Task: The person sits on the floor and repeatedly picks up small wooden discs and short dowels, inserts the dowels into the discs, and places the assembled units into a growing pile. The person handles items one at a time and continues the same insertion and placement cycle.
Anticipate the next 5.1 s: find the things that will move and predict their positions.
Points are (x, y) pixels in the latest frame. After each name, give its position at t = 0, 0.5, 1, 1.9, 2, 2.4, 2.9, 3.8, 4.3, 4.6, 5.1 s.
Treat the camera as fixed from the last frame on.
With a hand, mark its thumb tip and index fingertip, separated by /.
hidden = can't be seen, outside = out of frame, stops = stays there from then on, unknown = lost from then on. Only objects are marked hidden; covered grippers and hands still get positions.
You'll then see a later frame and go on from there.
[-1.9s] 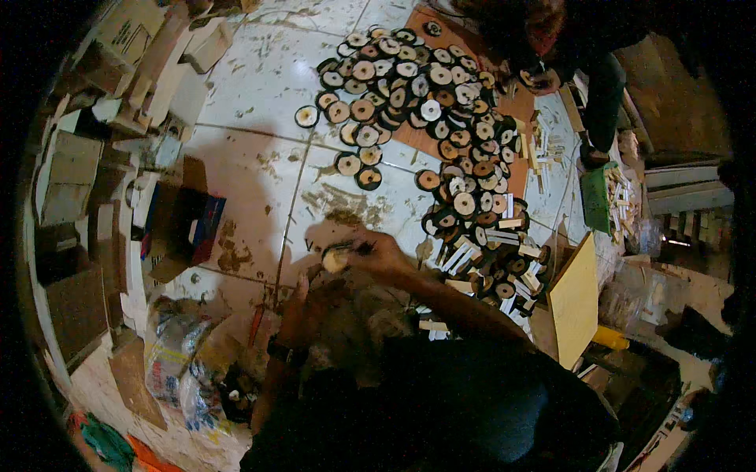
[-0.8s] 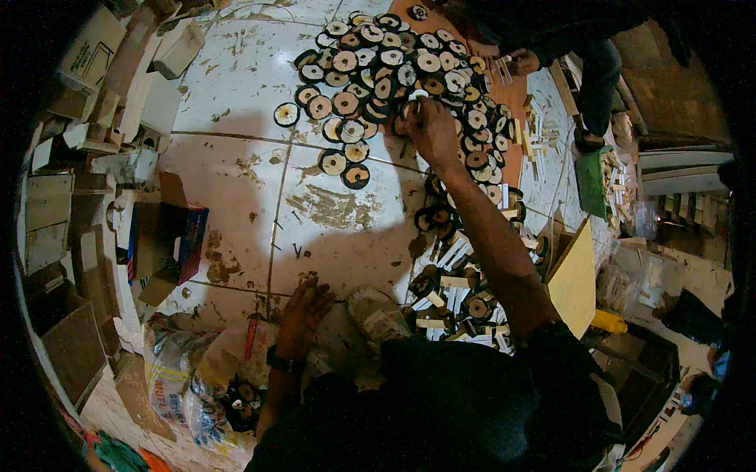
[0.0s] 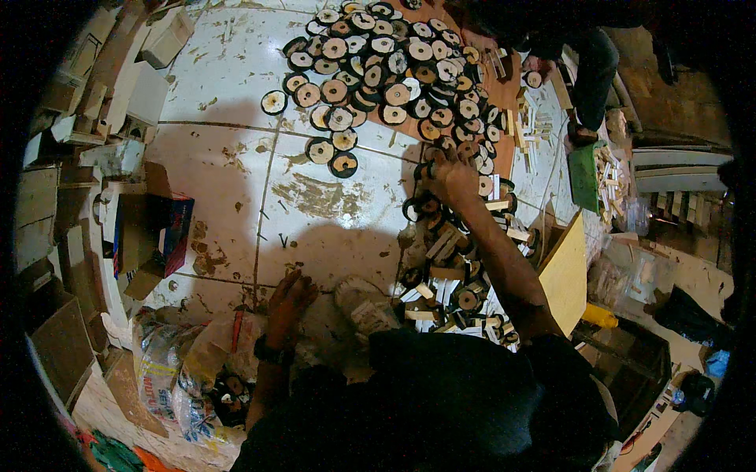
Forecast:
black-rimmed wooden disc: hidden hidden hidden hidden hidden hidden hidden (335, 272) (326, 279) (320, 280) (318, 280)
left hand: (296, 284)/(299, 271) (296, 284)/(298, 273) (298, 286)/(298, 274) (294, 285)/(295, 273) (296, 285)/(295, 274) (297, 291)/(294, 276) (294, 290)/(296, 277) (318, 275)/(329, 266) (319, 284)/(321, 270) (311, 282)/(315, 269) (310, 284)/(312, 270)
right hand: (427, 180)/(437, 155) (421, 135)/(434, 105) (429, 148)/(443, 122) (446, 159)/(454, 143) (449, 145)/(457, 131) (425, 134)/(425, 109) (428, 110)/(427, 92) (363, 276)/(349, 270) (412, 182)/(432, 164) (416, 178)/(435, 154) (417, 180)/(422, 153)

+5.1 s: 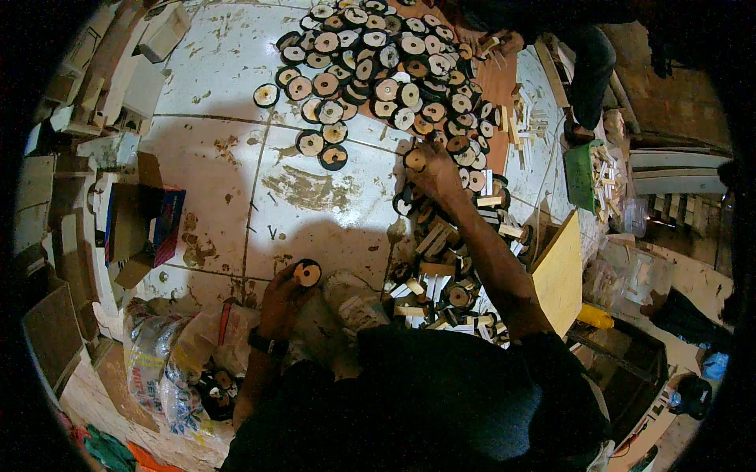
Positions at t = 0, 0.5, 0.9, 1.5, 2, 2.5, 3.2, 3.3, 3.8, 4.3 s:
black-rimmed wooden disc: (307, 274) (305, 273) (305, 274) (296, 277) (300, 275) (301, 276) (300, 276) (302, 273) (301, 292) (299, 299)
black-rimmed wooden disc: (415, 160) (399, 159) (394, 161) hidden hidden hidden hidden hidden hidden hidden
black-rimmed wooden disc: hidden hidden hidden hidden hidden (408, 168) (400, 158) (376, 179) hidden hidden
left hand: (298, 277)/(301, 264) (295, 277)/(300, 265) (295, 277)/(300, 266) (288, 281)/(291, 269) (293, 279)/(297, 266) (293, 281)/(297, 269) (291, 280)/(295, 268) (293, 278)/(297, 267) (294, 278)/(304, 276) (293, 279)/(309, 284)
right hand: (409, 175)/(414, 147) (399, 172)/(397, 147) (409, 165)/(400, 150) (405, 86)/(405, 65) (412, 165)/(416, 145) (415, 165)/(419, 157) (405, 171)/(407, 155) (386, 194)/(381, 178) (386, 218)/(382, 196) (414, 193)/(407, 163)

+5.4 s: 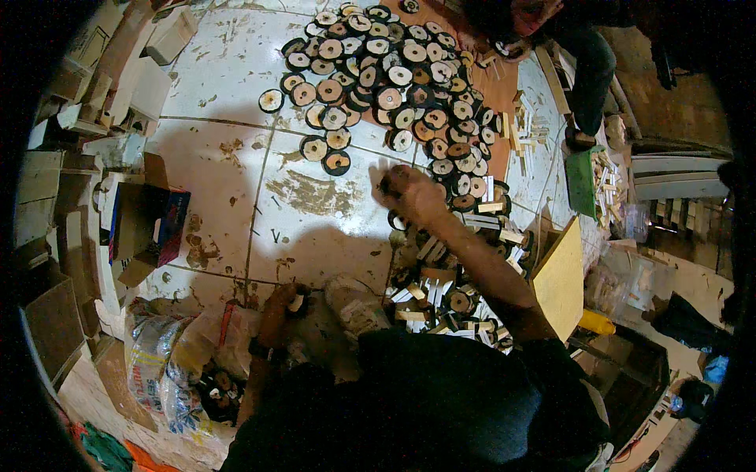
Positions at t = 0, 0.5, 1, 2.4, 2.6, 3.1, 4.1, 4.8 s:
black-rimmed wooden disc: (297, 302) (295, 303) (300, 282) (300, 302) (300, 298) (294, 299) (301, 297) (299, 296)
black-rimmed wooden disc: (393, 182) (416, 73) hidden hidden hidden hidden hidden hidden
left hand: (293, 286)/(302, 286) (291, 289)/(301, 290) (296, 286)/(298, 270) (291, 282)/(299, 275) (294, 280)/(301, 273) (299, 300)/(294, 271) (300, 291)/(302, 272) (299, 292)/(300, 273)
right hand: (389, 197)/(384, 170) (416, 88)/(425, 67) (411, 171)/(417, 173) (442, 72)/(440, 80) (437, 48)/(436, 54) (442, 145)/(451, 141) (421, 182)/(428, 163) (417, 181)/(421, 171)

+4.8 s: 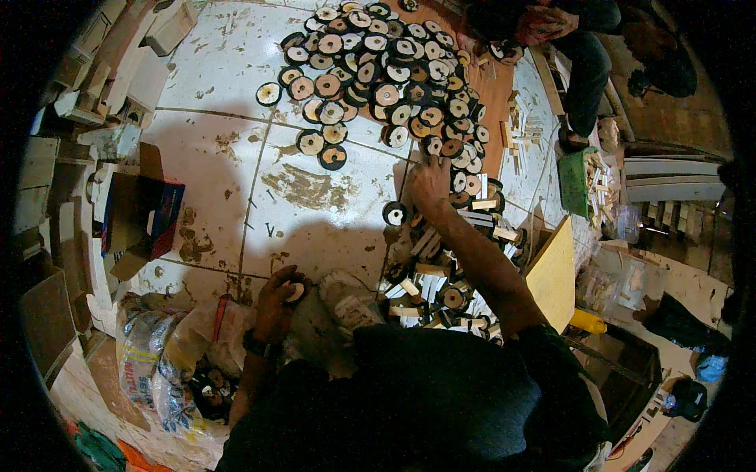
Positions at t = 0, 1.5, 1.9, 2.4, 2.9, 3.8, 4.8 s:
right hand: (412, 178)/(415, 168) (429, 134)/(433, 116) (421, 131)/(419, 115) (426, 125)/(432, 105) (435, 101)/(442, 75) (426, 80)/(443, 68) (423, 170)/(427, 141)

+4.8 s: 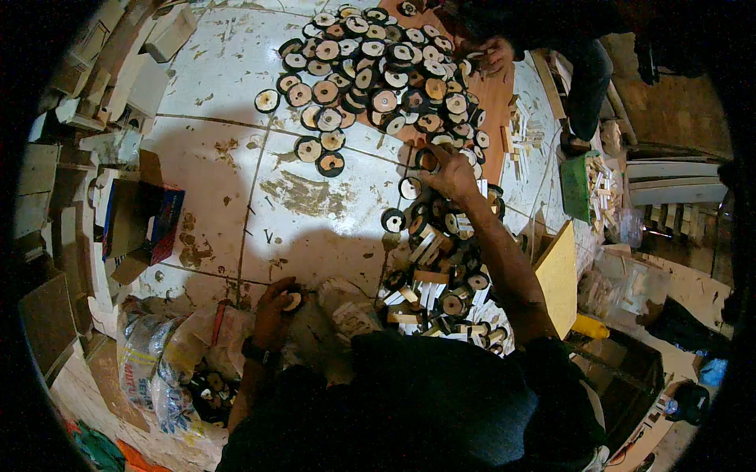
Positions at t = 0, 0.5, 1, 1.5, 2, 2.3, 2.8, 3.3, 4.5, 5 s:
black-rimmed wooden disc: (291, 301) (309, 304) (303, 303) (292, 302) (296, 299) (300, 299) (304, 296) (291, 277) (315, 251) (314, 245)
black-rimmed wooden disc: (426, 159) (324, 281) (311, 269) (296, 269) (295, 264) hidden hidden hidden hidden hidden
black-rimmed whitish disc: hidden hidden hidden hidden (356, 215) (301, 260) (299, 261) (269, 251) (295, 255) hidden
left hand: (289, 295)/(292, 280) (315, 286)/(319, 278) (309, 281)/(307, 275) (297, 282)/(297, 272) (298, 274)/(301, 265) (304, 275)/(297, 269) (299, 273)/(302, 265) (267, 260)/(281, 249) (294, 269)/(302, 262) (299, 265)/(317, 255)
right hand: (422, 176)/(426, 146) (337, 271)/(337, 268) (427, 166)/(432, 160) (402, 184)/(406, 175) (355, 216)/(350, 207) (317, 267)/(319, 261) (356, 209)/(361, 197) (400, 165)/(408, 157) (318, 271)/(306, 237) (323, 267)/(307, 239)

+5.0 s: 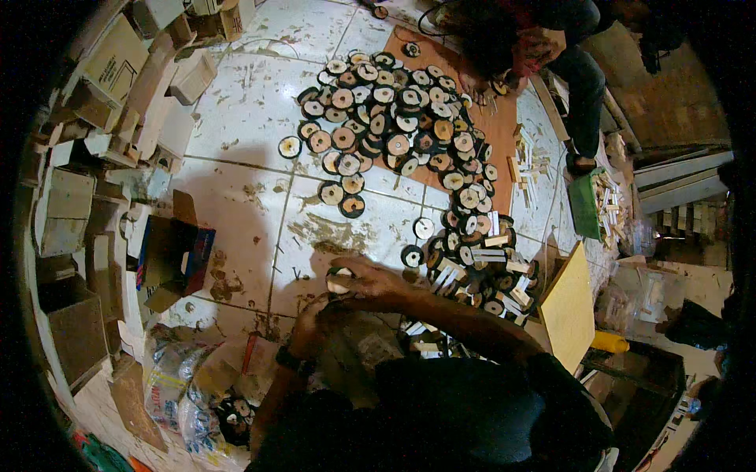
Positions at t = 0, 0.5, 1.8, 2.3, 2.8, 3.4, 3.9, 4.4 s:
black-rimmed wooden disc: hidden hidden hidden hidden (437, 186) (393, 216) (330, 289) (330, 282)
left hand: (325, 299)/(342, 290) (324, 307)/(329, 296) (313, 317)/(317, 306) (310, 317)/(314, 306) (315, 316)/(319, 304) (328, 303)/(335, 294) (328, 295)/(326, 278) (323, 290)/(329, 277)
right hand: (348, 301)/(333, 276) (363, 140)/(355, 113) (467, 171)/(473, 164) (477, 171)/(482, 171) (431, 209)/(437, 190) (389, 228)/(398, 202) (441, 190)/(446, 184) (381, 234)/(381, 224)

